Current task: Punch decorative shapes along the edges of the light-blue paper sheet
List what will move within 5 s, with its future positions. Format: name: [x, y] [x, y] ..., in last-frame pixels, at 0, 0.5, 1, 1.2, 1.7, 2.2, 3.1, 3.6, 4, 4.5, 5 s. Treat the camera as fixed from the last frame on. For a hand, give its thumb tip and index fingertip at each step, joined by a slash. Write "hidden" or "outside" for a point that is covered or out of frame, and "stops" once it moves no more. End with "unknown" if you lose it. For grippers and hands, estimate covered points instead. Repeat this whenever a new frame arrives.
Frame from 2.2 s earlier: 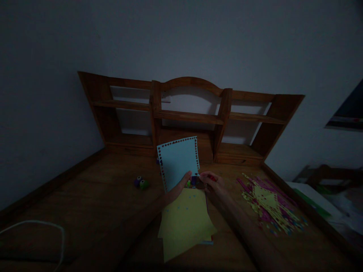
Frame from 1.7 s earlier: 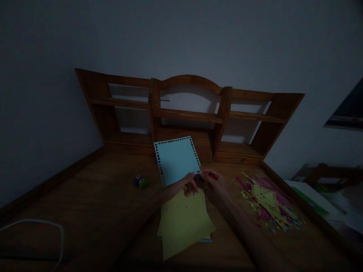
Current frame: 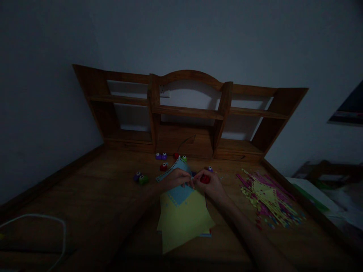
light-blue paper sheet: [179, 184] [179, 184] [180, 184] [181, 184] [181, 184] [182, 185] [182, 184] [184, 183] [183, 183] [191, 158] [193, 158]
red craft punch: [205, 179] [206, 178] [206, 177] [207, 177] [207, 176] [207, 177] [216, 174] [214, 173] [215, 172] [216, 171] [225, 168]
left hand: [190, 180]/[194, 187] [190, 180]/[194, 185] [190, 178]/[192, 182] [190, 178]/[194, 181] [192, 178]/[196, 181] [192, 179]/[197, 182] [193, 178]/[196, 184] [186, 164]/[194, 175] unknown
right hand: [196, 181]/[195, 180] [196, 181]/[196, 180] [194, 178]/[195, 176] [194, 177]/[195, 176] [196, 176]/[196, 176] [196, 175]/[197, 177] [212, 165]/[215, 171] [204, 168]/[204, 173] [201, 172]/[204, 181] [203, 168]/[206, 174] [214, 164]/[214, 167]

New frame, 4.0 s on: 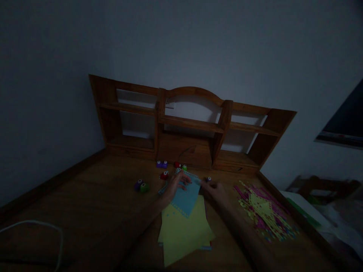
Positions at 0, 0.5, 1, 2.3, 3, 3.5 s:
light-blue paper sheet: [184, 193] [193, 169] [194, 168] [193, 169] [186, 165] [195, 171]
red craft punch: [216, 183] [217, 183] [226, 180] hidden [215, 189] hidden
right hand: [202, 182]/[204, 191] [205, 178]/[208, 184] [215, 176]/[214, 178] [216, 185]/[214, 186] [221, 180]/[220, 177] unknown

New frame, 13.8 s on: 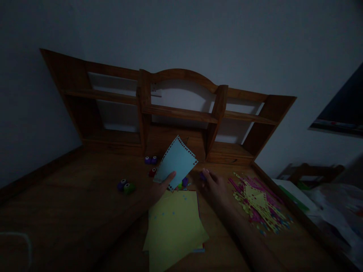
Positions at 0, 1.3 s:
left hand: [175, 173]/[176, 180] [173, 169]/[170, 167]
right hand: [204, 172]/[200, 176] [185, 191]/[178, 186]

